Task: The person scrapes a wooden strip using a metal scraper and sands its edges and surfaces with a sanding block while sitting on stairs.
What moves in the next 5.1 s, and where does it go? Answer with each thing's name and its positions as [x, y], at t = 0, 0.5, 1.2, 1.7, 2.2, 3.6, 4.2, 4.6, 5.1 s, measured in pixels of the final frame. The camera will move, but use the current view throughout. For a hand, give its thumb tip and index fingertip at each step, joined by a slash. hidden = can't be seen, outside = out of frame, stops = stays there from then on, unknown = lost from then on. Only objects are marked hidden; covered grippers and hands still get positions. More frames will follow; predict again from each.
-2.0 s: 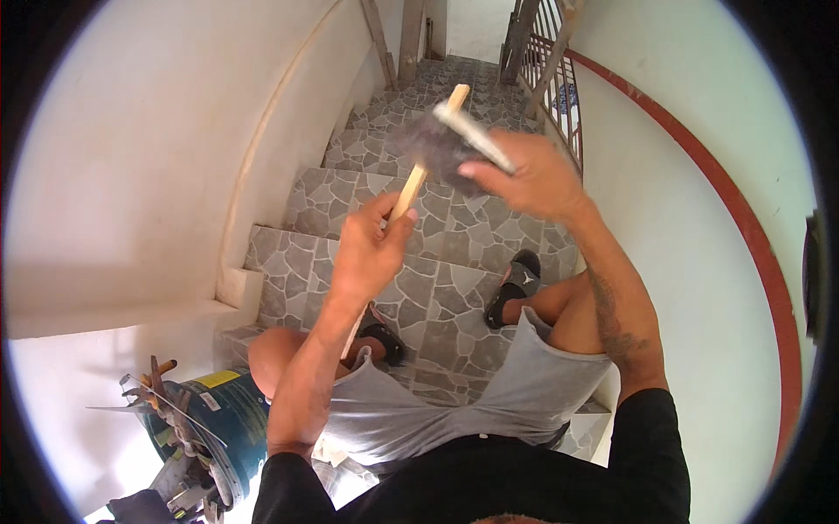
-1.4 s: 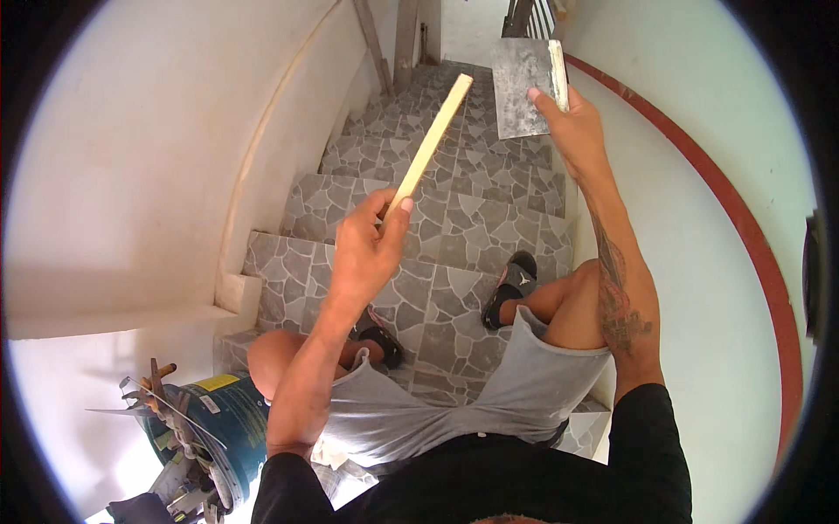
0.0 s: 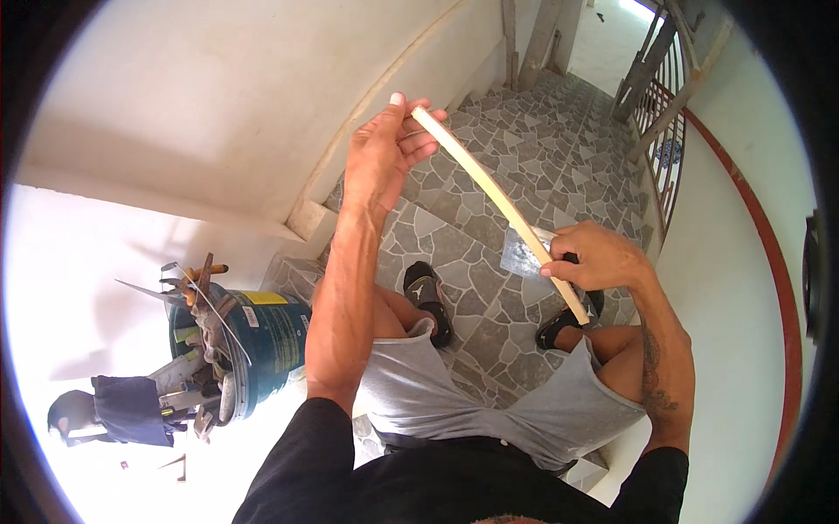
thin wooden strip: [507, 210] [514, 204] [511, 193] [519, 192] [519, 198] [522, 202] [525, 211] [524, 219] [528, 223]
metal scraper with white grip: [531, 255] [544, 229] [545, 216] [552, 214] [549, 219] [532, 249] [531, 273] [522, 298] [528, 328]
left hand: [403, 98]/[425, 104] [420, 111]/[430, 106] [413, 102]/[425, 102] [418, 101]/[426, 96] [447, 120]/[431, 104] [458, 126]/[464, 124] [470, 136]/[474, 140] [465, 133]/[472, 139] [442, 132]/[449, 139]
right hand: [549, 275]/[562, 268] [548, 259]/[567, 255] [540, 259]/[561, 246] [550, 246]/[568, 235] [550, 248]/[569, 240] [543, 268]/[562, 259] [539, 276]/[562, 275] [529, 298]/[558, 296] [540, 312]/[571, 309]

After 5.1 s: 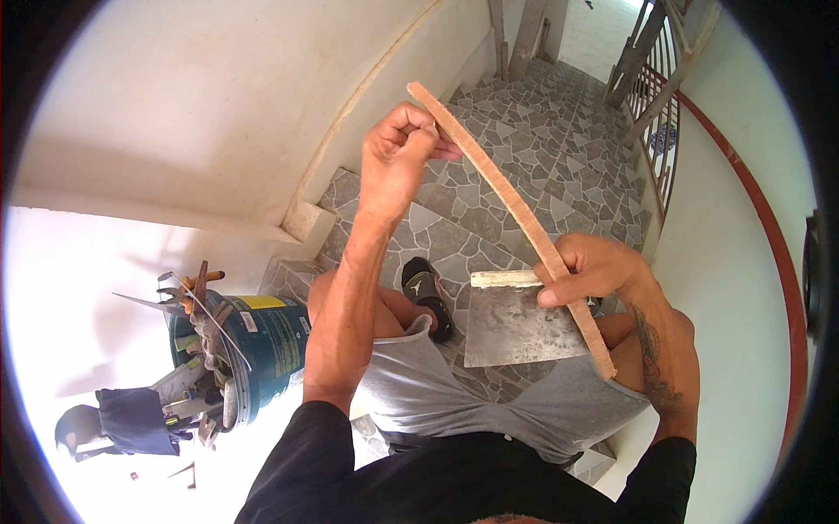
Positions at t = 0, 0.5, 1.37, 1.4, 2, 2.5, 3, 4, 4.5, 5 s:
thin wooden strip: [522, 214] [530, 213] [510, 206] [510, 206] [500, 200] [500, 194] [524, 205] [516, 207] [510, 207] [510, 204]
metal scraper with white grip: [527, 321] [530, 321] [523, 310] [521, 305] [520, 268] [526, 254] [546, 272] [544, 254] [535, 236] [539, 223]
left hand: [429, 125]/[436, 131] [443, 107]/[457, 112] [372, 89]/[394, 81] [371, 88]/[392, 80] [373, 92]/[382, 87] [371, 93]/[381, 99] [383, 97]/[384, 104] [381, 108]/[396, 112] [458, 133]/[422, 103] [392, 99]/[395, 98]
right hand: [538, 304]/[571, 299] [547, 298]/[580, 296] [538, 288]/[564, 297] [533, 286]/[559, 296] [525, 268]/[553, 269] [535, 260]/[560, 259] [550, 273]/[587, 271] [554, 268]/[578, 258] [542, 256]/[563, 251] [549, 247]/[563, 244]

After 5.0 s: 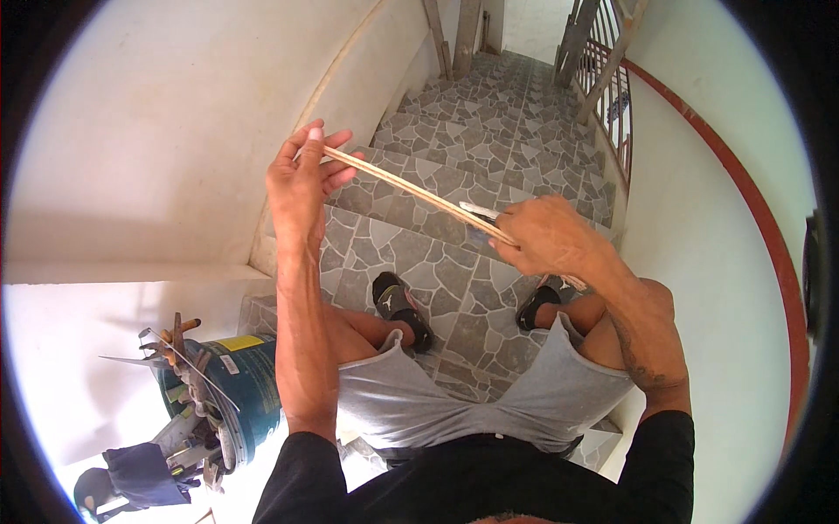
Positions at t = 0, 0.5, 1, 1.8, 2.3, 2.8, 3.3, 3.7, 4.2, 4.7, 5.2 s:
thin wooden strip: [452, 210] [457, 207] [455, 209] [456, 209] [459, 203] [460, 197] [454, 208] [457, 206] [458, 199] [472, 193] [458, 224]
metal scraper with white grip: [488, 221] [488, 235] [490, 229] [487, 231] [482, 239] [484, 237] [481, 238] [485, 240] [485, 227] [489, 272] [493, 298]
left hand: [316, 128]/[323, 125] [333, 136]/[332, 129] [328, 137]/[334, 143] [333, 137]/[332, 148] [372, 134]/[372, 139] [426, 158]/[427, 168] [341, 126]/[355, 138] [389, 139]/[393, 147] [410, 147]/[411, 160] [491, 219]/[490, 215] [354, 127]/[373, 138]
right hand: [502, 244]/[517, 238] [499, 250]/[523, 243] [505, 247]/[526, 238] [505, 250]/[523, 238] [499, 253]/[518, 247] [494, 248]/[522, 245] [491, 250]/[514, 248] [493, 251]/[515, 247] [492, 241]/[515, 243] [485, 255]/[517, 257] [488, 293]/[529, 286]

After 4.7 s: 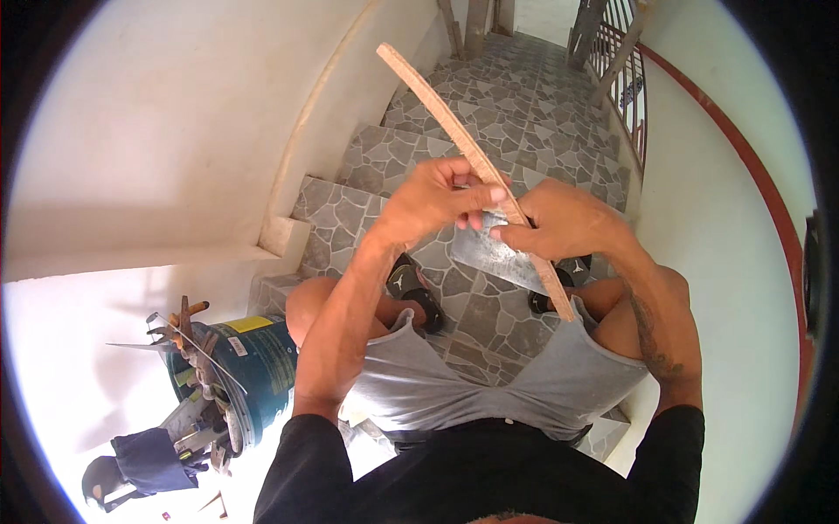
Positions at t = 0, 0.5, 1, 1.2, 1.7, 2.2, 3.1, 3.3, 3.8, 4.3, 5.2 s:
thin wooden strip: [485, 170] [471, 201] [482, 168] [480, 166] [502, 133] [462, 143] [477, 178] [474, 178] [469, 180] [476, 179] [475, 176]
metal scraper with white grip: [502, 252] [506, 279] [498, 236] [498, 207] [500, 201] [502, 195] [577, 80] [521, 116] [480, 163] [514, 99] [561, 63]
left hand: [504, 197]/[503, 193] [361, 102]/[382, 114] [456, 143]/[454, 161] [494, 171]/[481, 182] [490, 168]/[485, 170] [477, 149]/[486, 160] [487, 172]/[496, 163] [485, 168]/[493, 163] [474, 167]/[487, 177] [485, 168]/[497, 179] [483, 167]/[499, 168]
right hand: [499, 234]/[531, 238] [501, 273]/[543, 267] [488, 231]/[526, 241] [503, 222]/[530, 225] [514, 198]/[535, 204] [488, 221]/[520, 212] [592, 85]/[594, 78] [543, 140]/[534, 111] [511, 185]/[490, 159] [526, 130]/[537, 154] [580, 94]/[573, 99]

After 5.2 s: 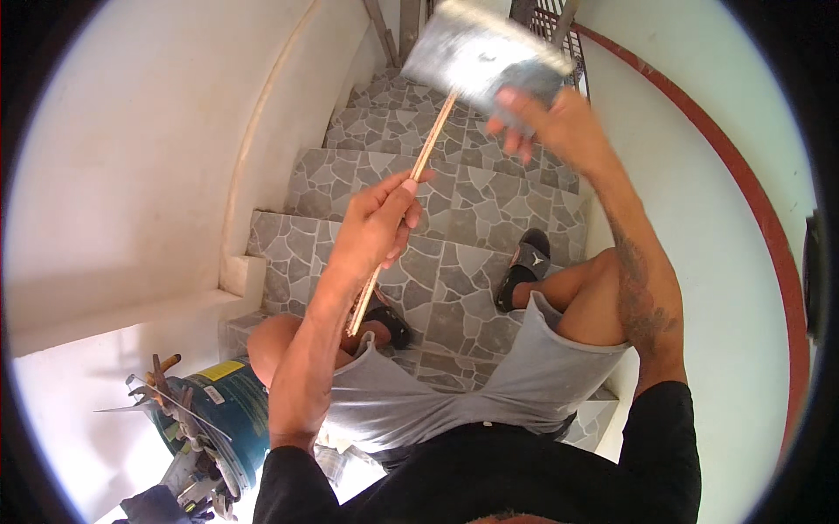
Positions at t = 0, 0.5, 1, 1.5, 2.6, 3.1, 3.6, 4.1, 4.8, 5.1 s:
metal scraper with white grip: [482, 60] [485, 60] [532, 52] [551, 45] [489, 54] [433, 107] [422, 132] [463, 77] [414, 138] [509, 47]
left hand: [412, 185]/[432, 181] [406, 180]/[424, 178] [416, 190]/[424, 180] [420, 197]/[422, 182] [421, 194]/[437, 195] [409, 182]/[431, 186] [409, 180]/[427, 183] [422, 187]/[423, 182] [414, 189]/[421, 197] [418, 197]/[424, 191]
right hand: [505, 89]/[500, 95] [497, 87]/[492, 110] [541, 69]/[537, 91] [540, 67]/[542, 83] [500, 87]/[508, 103] [451, 133]/[457, 150] [437, 164]/[454, 187] [478, 102]/[486, 131] [434, 170]/[454, 180] [500, 78]/[512, 110]

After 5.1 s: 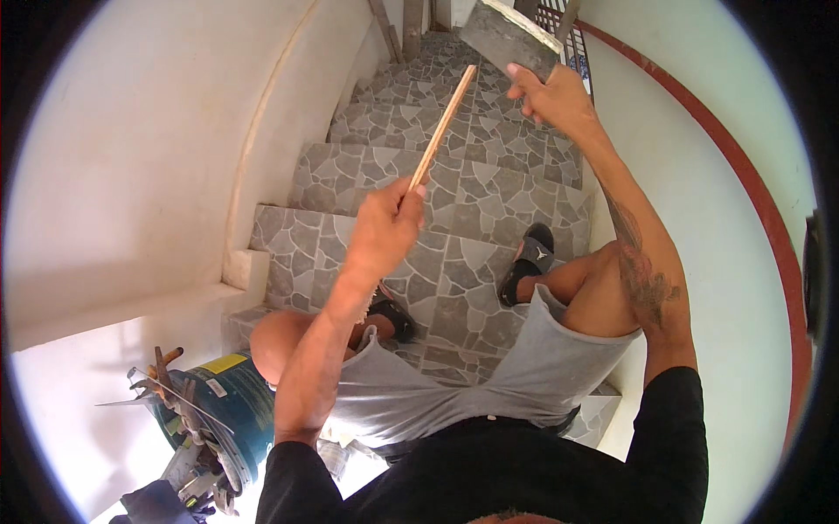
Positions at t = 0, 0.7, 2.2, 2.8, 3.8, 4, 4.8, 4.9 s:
thin wooden strip: [412, 193] [408, 194] [413, 188] [417, 187] [408, 184] [409, 182] [406, 172] [406, 171]
metal scraper with white grip: [511, 41] [512, 39] [461, 76] [505, 46] [451, 108] [474, 79] [460, 84] [484, 69]
left hand: [421, 188]/[428, 183] [418, 194]/[420, 198] [416, 178]/[440, 191] [419, 182]/[443, 196] [405, 172]/[434, 184] [406, 169]/[435, 182] [408, 163]/[429, 176] [406, 158]/[427, 171]
right hand: [503, 71]/[515, 103] [508, 70]/[518, 107] [478, 107]/[496, 140] [509, 83]/[524, 112] [468, 129]/[477, 151] [482, 107]/[481, 130] [469, 123]/[480, 148] [491, 84]/[491, 112]

